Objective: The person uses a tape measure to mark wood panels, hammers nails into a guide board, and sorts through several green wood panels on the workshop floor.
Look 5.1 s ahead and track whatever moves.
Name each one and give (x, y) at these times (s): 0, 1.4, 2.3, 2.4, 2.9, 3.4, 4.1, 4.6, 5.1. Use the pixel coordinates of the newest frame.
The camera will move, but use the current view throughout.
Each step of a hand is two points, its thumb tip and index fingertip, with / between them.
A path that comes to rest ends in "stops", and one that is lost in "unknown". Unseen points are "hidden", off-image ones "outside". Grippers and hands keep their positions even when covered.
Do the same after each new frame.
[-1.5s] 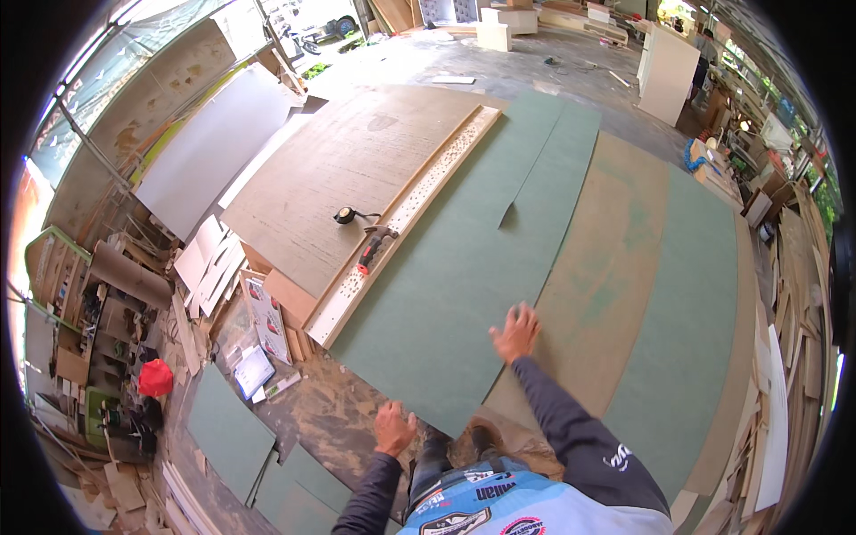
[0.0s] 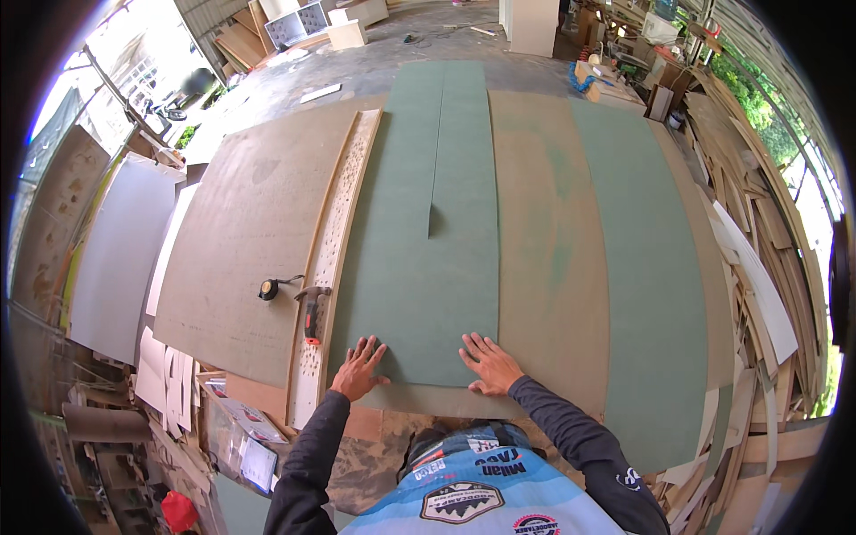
green laminate strip: (395, 227) (403, 172) (405, 159) (408, 159) (403, 137) (330, 141) (263, 241) (254, 249) (246, 248)
green laminate strip: hidden hidden (464, 154) (470, 154) (503, 143) (517, 156) (530, 226) (517, 262) (530, 271)
left hand: (388, 382)/(383, 346) (394, 273)/(397, 241) (391, 245)/(395, 214) (391, 243)/(404, 219) (380, 191)/(384, 169) (264, 186)/(263, 183) (191, 398)/(189, 377) (208, 391)/(194, 388) (495, 392)/(472, 361)
right hand: (473, 387)/(464, 350) (483, 270)/(470, 236) (475, 248)/(476, 215) (481, 247)/(477, 221) (526, 224)/(517, 202) (552, 278)/(550, 252) (551, 393)/(551, 364) (526, 441)/(534, 411) (530, 420)/(553, 417)

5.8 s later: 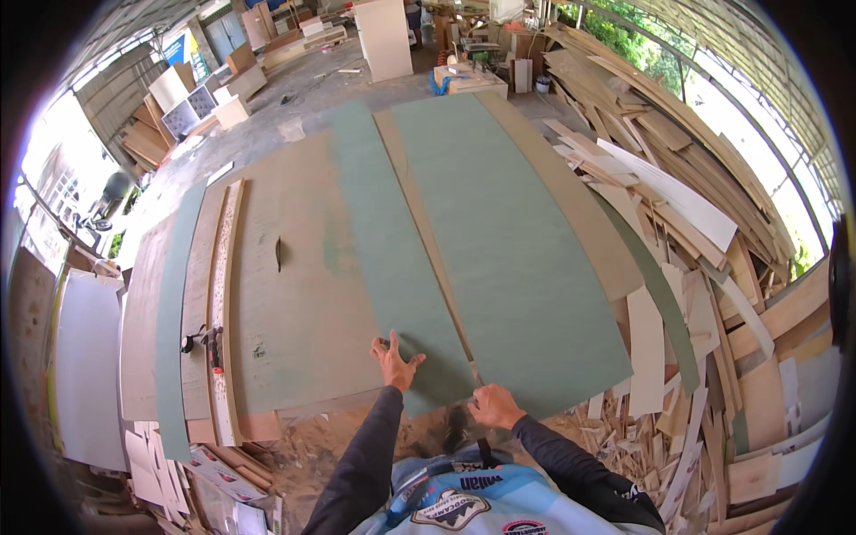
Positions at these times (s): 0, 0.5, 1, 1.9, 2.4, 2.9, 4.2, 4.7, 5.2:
green laminate strip: (391, 254) (427, 250) (437, 213) stops
wide green laminate sheet: (515, 254) (520, 242) (506, 234) (425, 353) (400, 428) (379, 487) (348, 495) (342, 474) (337, 456)
left hand: (422, 358)/(392, 334) (451, 373)/(427, 346) (460, 489)/(458, 488) outside outside outside outside outside outside
right hand: (471, 406)/(482, 404) (514, 402)/(526, 401) (614, 328)/(626, 318) (568, 337)/(554, 341) (523, 399)/(508, 399) (479, 465)/(456, 470) (370, 367)/(368, 352) (370, 371)/(367, 354) (362, 366)/(360, 346)

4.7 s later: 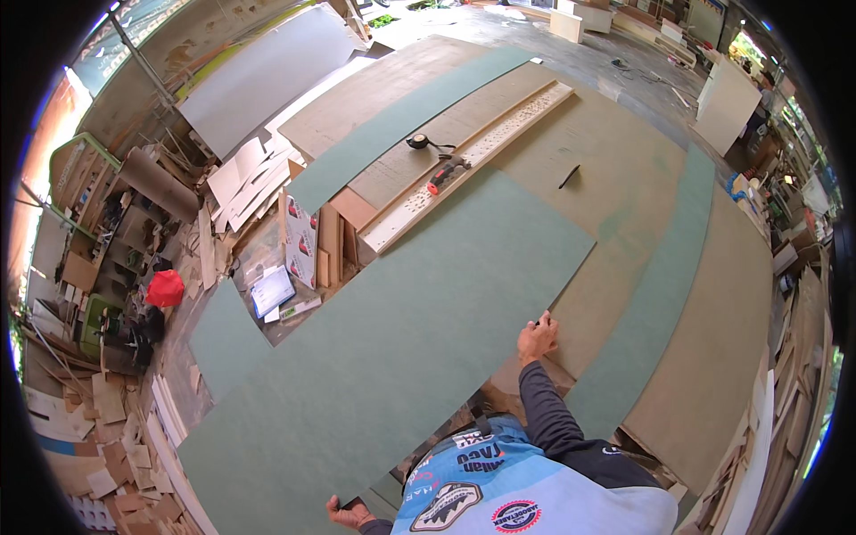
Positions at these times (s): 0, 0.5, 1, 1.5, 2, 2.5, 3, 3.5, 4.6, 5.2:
wide green laminate sheet: (395, 348) (411, 329) (426, 323) (437, 313) (446, 300) (447, 295) (465, 281) (466, 265) (503, 245) (509, 234)
left hand: (332, 499)/(331, 493) (346, 489)/(343, 481) (358, 480)/(356, 472) (374, 464)/(375, 457) (410, 435)/(424, 432) (418, 429)/(432, 427) (456, 396)/(481, 400) (492, 385)/(502, 392) (403, 403)/(402, 418) (408, 401)/(401, 425)
right hand: (532, 327)/(545, 314) (532, 317)/(548, 304) (542, 309)/(558, 297) (552, 296)/(567, 285) (574, 266)/(586, 257) (541, 304)/(564, 293) (558, 280)/(575, 273) (577, 250)/(592, 246) (576, 247)/(593, 242) (514, 313)/(538, 298)

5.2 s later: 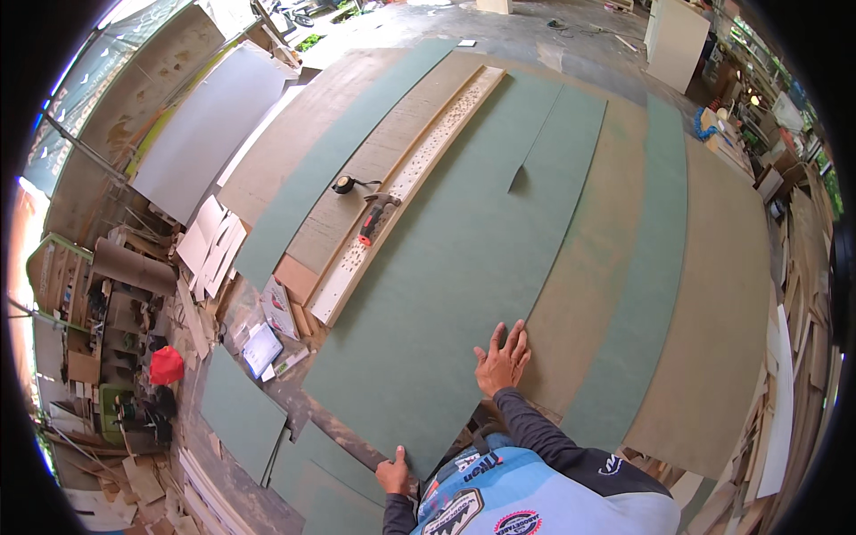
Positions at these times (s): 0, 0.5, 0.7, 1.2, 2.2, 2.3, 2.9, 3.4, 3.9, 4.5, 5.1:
wide green laminate sheet: (461, 261) (481, 232) (487, 216) (492, 201) (521, 162) (525, 152) (513, 123) (513, 119) (525, 98) (515, 79) (405, 85)
green laminate strip: hidden hidden hidden hidden hidden hidden (565, 145) (568, 140) (584, 156) (595, 176) (592, 182)
left hand: (400, 449)/(400, 471) (438, 389)/(434, 412) (443, 368)/(434, 378) (411, 339)/(423, 303) (443, 247)/(463, 216) (451, 237)/(470, 207) (472, 202)/(488, 175) (476, 199)/(491, 172) (496, 167)/(502, 144) (482, 105)/(489, 93) (289, 135)/(306, 117)
right hand: (482, 349)/(505, 326) (517, 276)/(536, 254) (527, 255)/(546, 236) (474, 349)/(493, 321) (521, 257)/(536, 233) (527, 246)/(541, 223) (545, 210)/(556, 189) (547, 206)/(559, 186) (557, 255)/(575, 237) (547, 291)/(602, 298) (572, 297)/(594, 314)

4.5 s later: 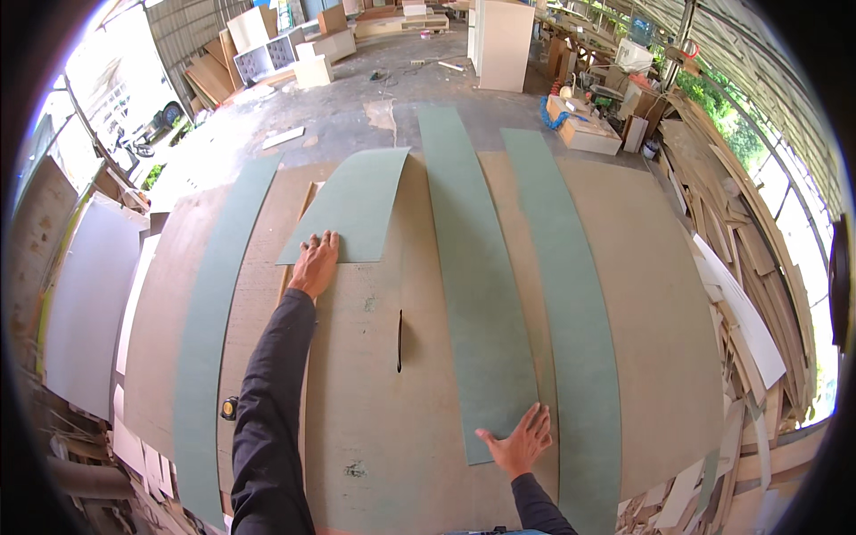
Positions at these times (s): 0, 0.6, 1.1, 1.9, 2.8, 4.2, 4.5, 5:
green laminate strip: (578, 314) (578, 314) (578, 314) (578, 314) (526, 354) (473, 520) outside outside
wide green laminate sheet: (350, 203) (242, 257) (205, 337) (189, 345) stops
green laminate strip: (481, 281) (481, 291) (542, 336) (569, 372) (573, 399) outside outside outside
left hand: (325, 255)/(328, 233) (151, 388)/(154, 360) (156, 514)/(147, 491) (283, 529)/(258, 524) (519, 526)/(518, 524) outside outside outside
right hand: (483, 431)/(540, 407) (509, 416)/(537, 414) (572, 455)/(595, 457) (618, 490)/(627, 490) (664, 444)/(665, 439) outside outside outside

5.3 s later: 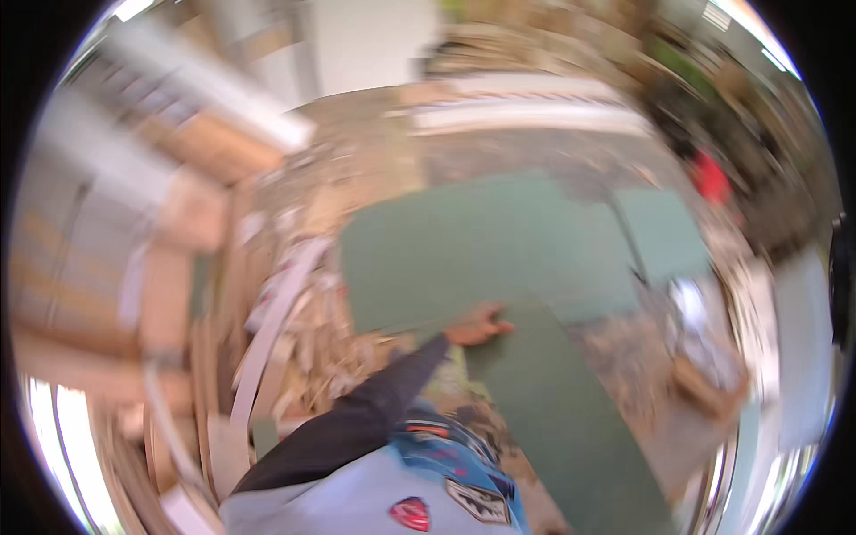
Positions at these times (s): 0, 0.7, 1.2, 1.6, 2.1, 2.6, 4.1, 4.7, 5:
green laminate strip: (568, 421) (566, 442) (456, 283) (345, 235) (241, 211) (152, 234) (109, 219) (115, 238) (121, 246)
green laminate strip: (568, 421) (565, 443) (434, 267) (321, 219) (227, 192) (146, 192) (107, 197) (111, 218) (118, 228)
left hand: (499, 325)/(490, 313) (362, 271)/(369, 281) (261, 311)/(271, 320) (224, 308)/(225, 320) (179, 231)/(181, 235) (107, 202)/(108, 210) (86, 194)/(85, 200) (87, 217)/(82, 228) (106, 237)/(96, 245)
right hand: (626, 502)/(631, 488) (539, 498)/(552, 484) (472, 281)/(470, 280) (399, 179)/(396, 185) (304, 154)/(294, 160) (216, 183)/(209, 194) (269, 197)/(272, 207) (264, 204)/(266, 214) (265, 211)/(267, 220)

